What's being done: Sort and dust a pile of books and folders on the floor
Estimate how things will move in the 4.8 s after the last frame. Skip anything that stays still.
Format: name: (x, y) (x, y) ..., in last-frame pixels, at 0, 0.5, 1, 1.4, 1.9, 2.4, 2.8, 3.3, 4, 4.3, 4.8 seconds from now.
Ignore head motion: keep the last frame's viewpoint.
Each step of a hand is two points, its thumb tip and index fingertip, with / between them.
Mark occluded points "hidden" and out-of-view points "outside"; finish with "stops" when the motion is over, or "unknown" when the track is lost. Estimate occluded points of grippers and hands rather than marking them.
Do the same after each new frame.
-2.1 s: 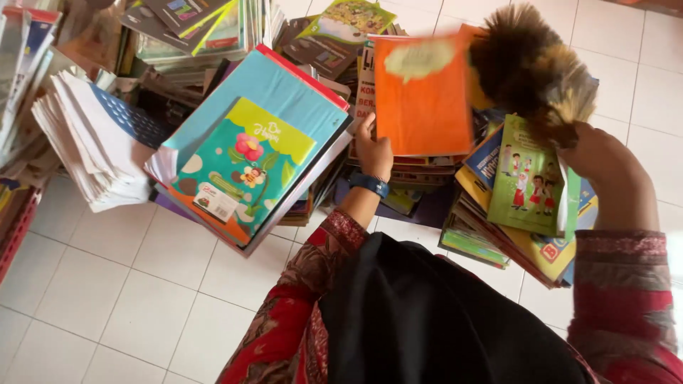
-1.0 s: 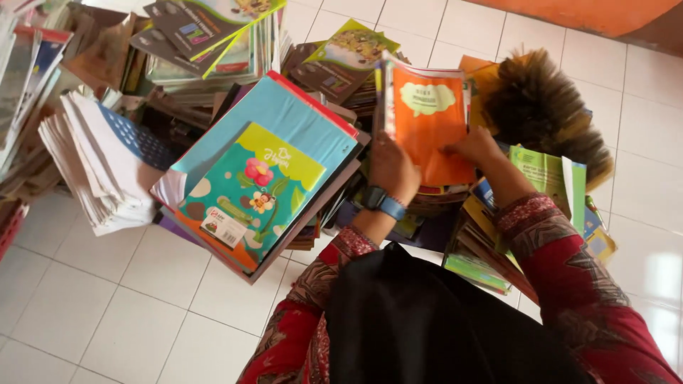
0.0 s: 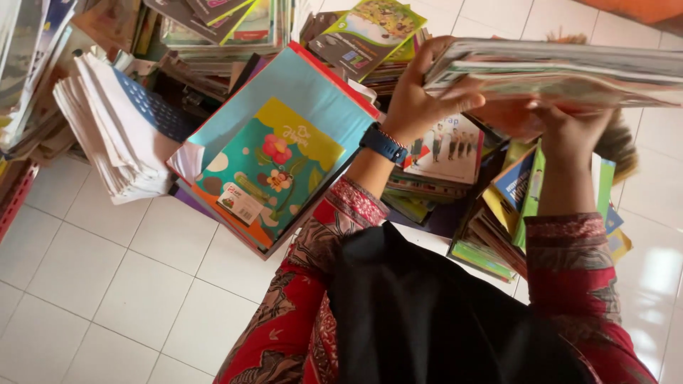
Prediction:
bundle of magazines with orange book: (555, 80) (540, 76) (523, 89) (516, 77) (492, 85) (485, 82) (469, 94) (501, 65) (524, 70) (537, 76) (551, 86)
green booklet with schoolchildren on cover: (566, 194) (566, 194) (566, 194) (566, 194) (566, 194) (563, 182) (558, 187) (594, 123) (508, 120) (518, 119) (507, 125)
left hand: (476, 102)/(462, 54) (453, 89)/(438, 71) (457, 113)/(426, 85) (442, 108)/(413, 91) (438, 120)/(416, 99) (425, 117)/(417, 99) (406, 129)/(396, 115) (433, 119)/(422, 106) (441, 131)/(419, 114) (459, 136)/(428, 111) (459, 128)/(435, 103)
right hand: (537, 102)/(583, 88) (518, 95)/(546, 88) (491, 110)/(525, 96) (477, 106)/(524, 97) (480, 123)/(515, 108) (585, 170)/(601, 178) (589, 176)/(584, 183) (566, 126)/(574, 120) (529, 110)/(537, 111) (530, 109)/(540, 112) (520, 121)/(547, 101)

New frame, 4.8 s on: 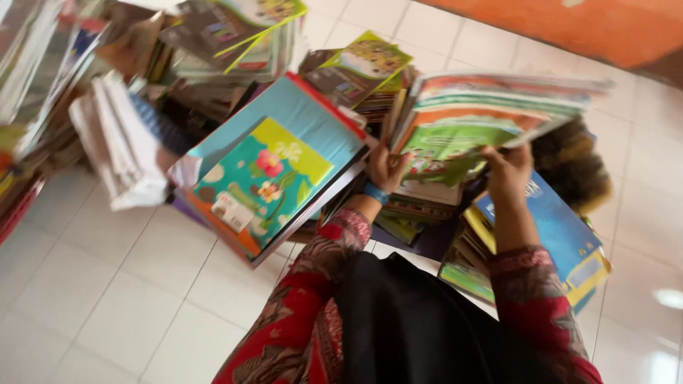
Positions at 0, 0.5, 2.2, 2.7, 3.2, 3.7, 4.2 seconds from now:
brown feather duster: (571, 160) (571, 160) (571, 160) (502, 156) (416, 152) (308, 147) (389, 107)
bundle of magazines with orange book: (486, 115) (505, 89) (558, 151) stops
green booklet with schoolchildren on cover: (454, 149) (462, 144) (523, 236) stops
colourful Be Happy notebook: (259, 187) (259, 187) (275, 166) (284, 170) (265, 148) (280, 165) (258, 160)
left hand: (421, 152)/(400, 128) (431, 154)/(399, 121) (278, 214)/(258, 185) (285, 233)/(268, 202) (238, 208)/(240, 197) (244, 181)/(243, 192) (196, 194)/(205, 196)
right hand: (478, 149)/(503, 133) (495, 143)/(519, 133) (613, 224)/(612, 231) unknown

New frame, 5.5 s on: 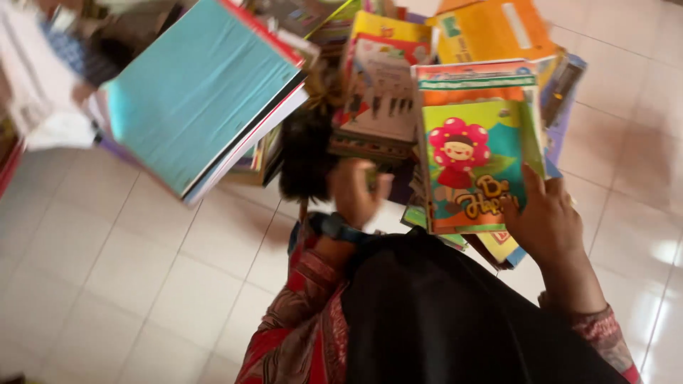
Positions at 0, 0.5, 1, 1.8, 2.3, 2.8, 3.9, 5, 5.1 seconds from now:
brown feather duster: (307, 144) (319, 150) (363, 103) (349, 106) (364, 127) (358, 80) (284, 43) (225, 145) (233, 122)
colourful Be Happy notebook: (475, 165) (475, 164) (308, 200) stops
light blue bound booklet: (201, 96) (201, 96) (201, 96) (204, 86) (191, 62) (68, 56) (184, 97) (208, 110) (204, 113)
left hand: (386, 174)/(371, 165) (327, 166)/(321, 164) (331, 176)/(331, 158) (172, 174)/(157, 149) (147, 134)/(129, 124) outside (74, 148)/(72, 144) (140, 206)/(144, 207) (138, 207)/(146, 202)
right hand: (511, 203)/(528, 166) (499, 197)/(519, 171) (360, 234)/(359, 217) (326, 194)/(347, 173) (331, 217)/(331, 211) (326, 206)/(330, 206) (276, 154)/(281, 134) (247, 203)/(252, 185) (260, 179)/(259, 163)

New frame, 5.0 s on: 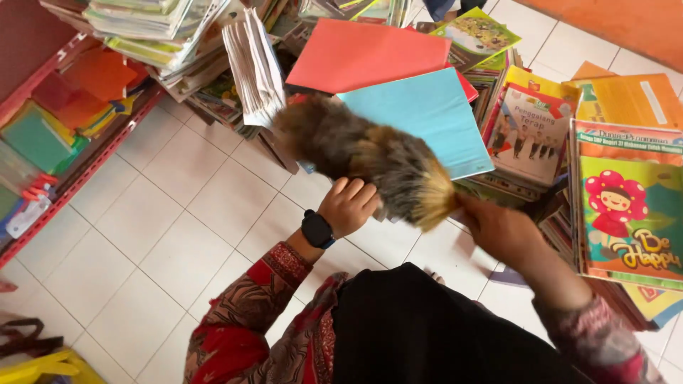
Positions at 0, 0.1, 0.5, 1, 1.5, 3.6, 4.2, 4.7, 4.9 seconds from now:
brown feather duster: (368, 160) (378, 141) (447, 103) (490, 100) (466, 109) (466, 109) (489, 109) (481, 90) (386, 96)
bundle of magazines with orange book: (632, 149) (632, 149) (632, 149) (632, 149) (632, 149) (681, 169) (642, 164) stops
green booklet with schoolchildren on cover: hidden hidden hidden hidden (664, 227) outside stops
colourful Be Happy notebook: (634, 219) (634, 219) (634, 219) (634, 219) (634, 219) (675, 246) (642, 234) stops
light blue bound booklet: (411, 126) (408, 128) (375, 137) (382, 137) (342, 82) (589, 203) hidden hidden hidden
pink folder with black spine: (368, 59) (368, 59) (368, 59) (368, 59) (368, 59) (368, 59) (381, 89) (375, 109) (368, 124)
left hand: (378, 196)/(372, 197) (376, 196)/(378, 194) (366, 191)/(370, 182) (364, 191)/(362, 166) (298, 134)/(290, 125) (564, 239)/(556, 234) (399, 137)/(394, 110) (400, 177)/(400, 151) (400, 164)/(393, 159)
right hand: (462, 214)/(457, 199) (474, 195)/(466, 180) (508, 180)/(513, 168) (508, 180)/(523, 151) (469, 201)/(499, 160) (594, 247)/(607, 237) (507, 205)/(533, 183) (503, 182)/(502, 165) (484, 154)/(477, 137)

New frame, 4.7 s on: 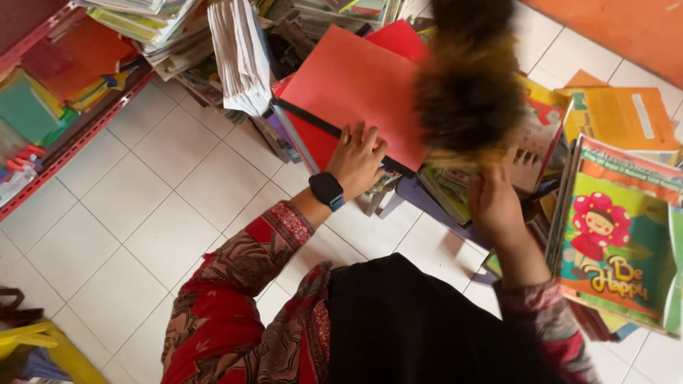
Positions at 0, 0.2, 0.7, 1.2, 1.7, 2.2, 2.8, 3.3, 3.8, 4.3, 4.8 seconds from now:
brown feather duster: (470, 91) (375, 88) (442, 82) (542, 86) (331, 129) (508, 104) (509, 112) stops
bundle of magazines with orange book: (630, 173) (630, 173) (630, 173) (630, 173) (630, 173) (630, 173) (630, 173) (630, 173) (630, 173) (630, 173) (610, 174)
green booklet with schoolchildren on cover: outside outside outside outside outside outside outside outside outside outside (649, 256)
colourful Be Happy notebook: (617, 243) (617, 243) (617, 243) (617, 243) (617, 243) (617, 243) (617, 243) (617, 243) (617, 243) (617, 243) (584, 237)
pink folder with black spine: (354, 98) (349, 111) (352, 93) (378, 70) (380, 115) (358, 120) (597, 205) (651, 269) outside (499, 236) (462, 180)
left hand: (379, 170)/(380, 143) (379, 156)/(371, 151) (370, 149)/(365, 151) (317, 91)/(314, 92) (287, 105)/(292, 100) (295, 95)/(290, 97) (620, 251)/(605, 207) (573, 266)/(543, 237) outside (477, 239)/(479, 199) (448, 206)/(463, 166)
right hand: (478, 183)/(478, 166) (460, 153)/(455, 136) (462, 159)/(460, 142) (519, 157)/(524, 134) (402, 209)/(399, 190) (497, 163)/(513, 148) (636, 283)/(656, 261) unknown

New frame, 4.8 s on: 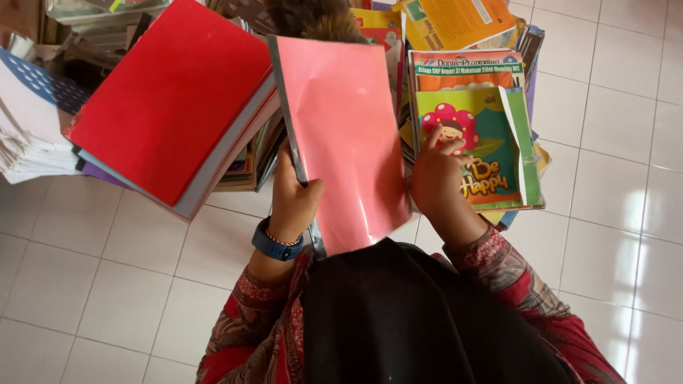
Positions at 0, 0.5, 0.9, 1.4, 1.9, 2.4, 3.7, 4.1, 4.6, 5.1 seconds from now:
bundle of magazines with orange book: (467, 81) (487, 113) (601, 130) (468, 91) (488, 82) (553, 104) (296, 96) outside outside outside
green booklet with schoolchildren on cover: (521, 144) (527, 115) (524, 132) (520, 152) (538, 165) (567, 169) hidden (55, 238) outside outside
colourful Be Happy notebook: (467, 149) (507, 124) (621, 105) (474, 157) (475, 167) (493, 157) (307, 223) (65, 308) outside outside
light blue bound booklet: hidden (477, 117) (561, 122) hidden hidden hidden hidden hidden hidden hidden
pink folder with black spine: (341, 144) (391, 126) (432, 128) (415, 111) (479, 84) (573, 44) hidden hidden hidden hidden
left hand: (314, 184)/(308, 139) (353, 152)/(356, 109) (393, 139)/(394, 106) (437, 112)/(425, 132) (463, 167)/(455, 139) (459, 151)/(450, 125) (266, 257)/(244, 232) (45, 353)/(45, 344) outside outside
right hand: (415, 168)/(440, 128) (495, 162)/(515, 136) (591, 154)/(601, 143) (438, 164)/(450, 138) (509, 174)/(551, 131) (504, 171)/(553, 145) unknown

